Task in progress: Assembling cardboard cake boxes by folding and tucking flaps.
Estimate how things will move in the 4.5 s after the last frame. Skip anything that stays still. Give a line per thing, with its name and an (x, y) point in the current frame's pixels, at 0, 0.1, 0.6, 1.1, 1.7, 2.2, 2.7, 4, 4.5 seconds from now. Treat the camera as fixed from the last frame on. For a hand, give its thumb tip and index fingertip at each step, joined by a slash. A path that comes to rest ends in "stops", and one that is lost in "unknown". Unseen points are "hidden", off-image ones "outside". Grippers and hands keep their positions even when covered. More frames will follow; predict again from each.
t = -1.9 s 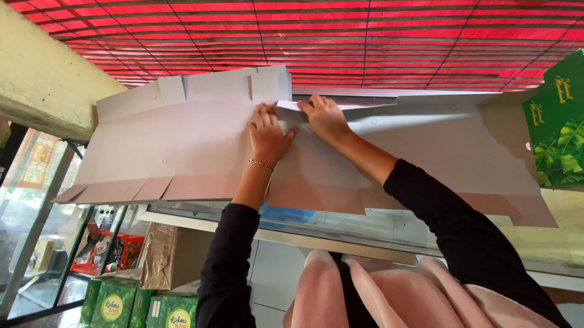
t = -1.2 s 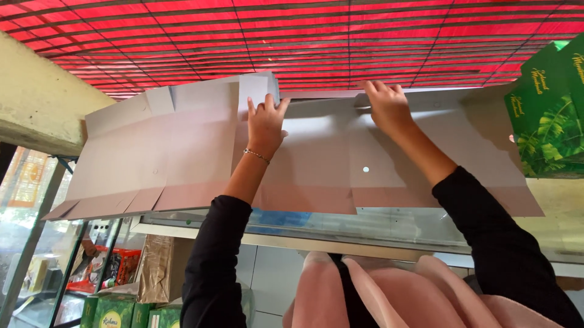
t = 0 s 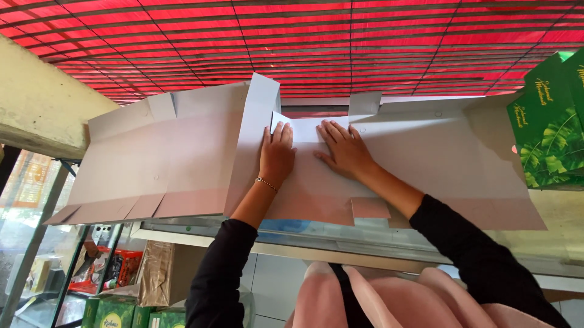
white die-cut cardboard cake box blank: (372, 153) (372, 153) (373, 153) (370, 157) (370, 152) (374, 153) (371, 151) (366, 161) (363, 162)
left hand: (295, 149)/(288, 126) (295, 150)/(289, 127) (299, 170)/(291, 143) (291, 215)/(291, 187) (291, 181)/(295, 166) (288, 179)/(310, 159) (313, 191)/(297, 156) (280, 211)/(284, 185) (229, 211)/(234, 193)
right hand: (317, 154)/(321, 126) (315, 155)/(320, 126) (327, 153)/(324, 123) (333, 220)/(316, 193) (337, 188)/(333, 164) (355, 183)/(341, 160) (359, 174)/(342, 152) (307, 196)/(297, 161) (300, 190)/(292, 173)

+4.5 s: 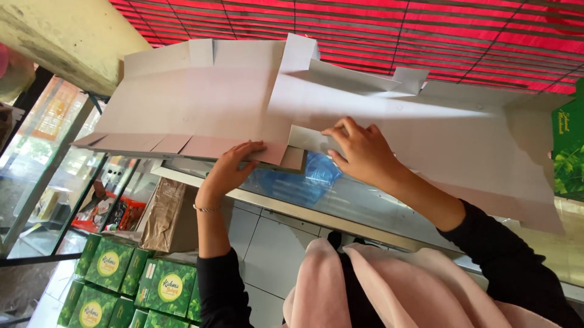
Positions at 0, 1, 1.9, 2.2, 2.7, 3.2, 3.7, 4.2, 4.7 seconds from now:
left hand: (255, 163)/(264, 146) (273, 145)/(279, 135) (275, 149)/(275, 131) (271, 143)/(271, 124) (256, 126)/(255, 118) (265, 147)/(262, 127) (267, 144)/(261, 119) (289, 148)/(283, 111) (279, 156)/(269, 118)
right hand: (331, 154)/(326, 135) (290, 132)/(282, 129) (305, 54)/(299, 33) (301, 60)/(295, 56) (289, 97)/(287, 75) (291, 100)/(291, 80) (305, 163)/(304, 110) (310, 174)/(307, 122) (320, 95)/(309, 62)

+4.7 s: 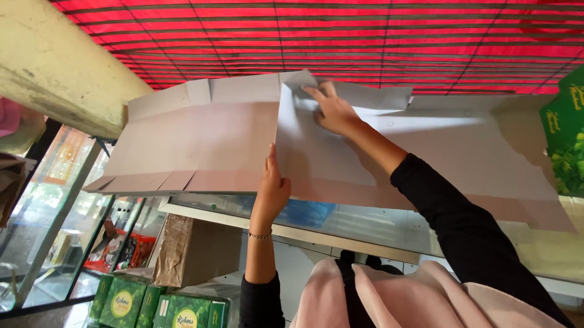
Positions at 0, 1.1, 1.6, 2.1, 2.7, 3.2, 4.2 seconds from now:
white die-cut cardboard cake box blank: (395, 149) (400, 153) (401, 153) (398, 156) (397, 154) (377, 157) (376, 155)
left hand: (282, 180)/(270, 145) (342, 182)/(325, 154) (327, 182)/(317, 157) (324, 180)/(314, 157) (298, 159)/(290, 144) (268, 148)/(271, 138) (347, 131)/(348, 113)
right hand: (317, 119)/(304, 89) (321, 103)/(320, 98) (311, 122)/(314, 103) (316, 123)/(315, 105) (379, 194)/(382, 155) (365, 222)/(359, 156) (363, 172)/(362, 117)

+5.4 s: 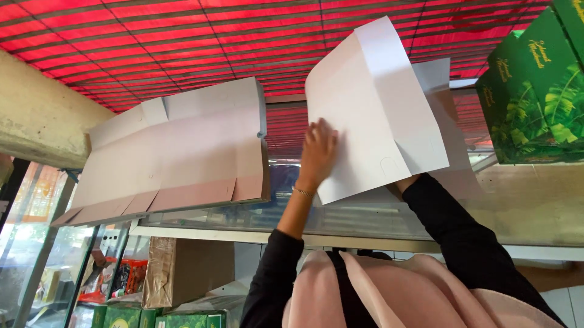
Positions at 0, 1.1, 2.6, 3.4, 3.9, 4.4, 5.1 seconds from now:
white die-cut cardboard cake box blank: (347, 138) (352, 143) (351, 147) (352, 148) (338, 146) (326, 142) (330, 142)
left hand: (333, 142)/(331, 125) (348, 147)/(332, 124) (340, 201)/(321, 169) (333, 203)/(321, 176) (313, 194)/(308, 166) (292, 191)/(295, 199) (321, 197)/(319, 210)
right hand: (383, 123)/(369, 113) (417, 110)/(411, 104) (343, 141)/(343, 120) (421, 145)/(432, 131) (373, 129)/(347, 120) (366, 164)/(367, 149) (441, 154)/(466, 122)

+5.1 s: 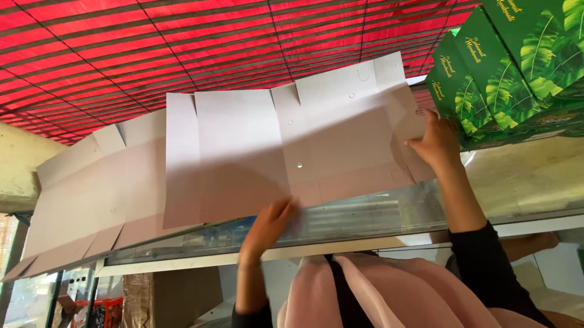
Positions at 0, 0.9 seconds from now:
left hand: (294, 202)/(294, 215) (350, 116)/(338, 93)
right hand: (406, 143)/(424, 109) (399, 122)/(405, 112)

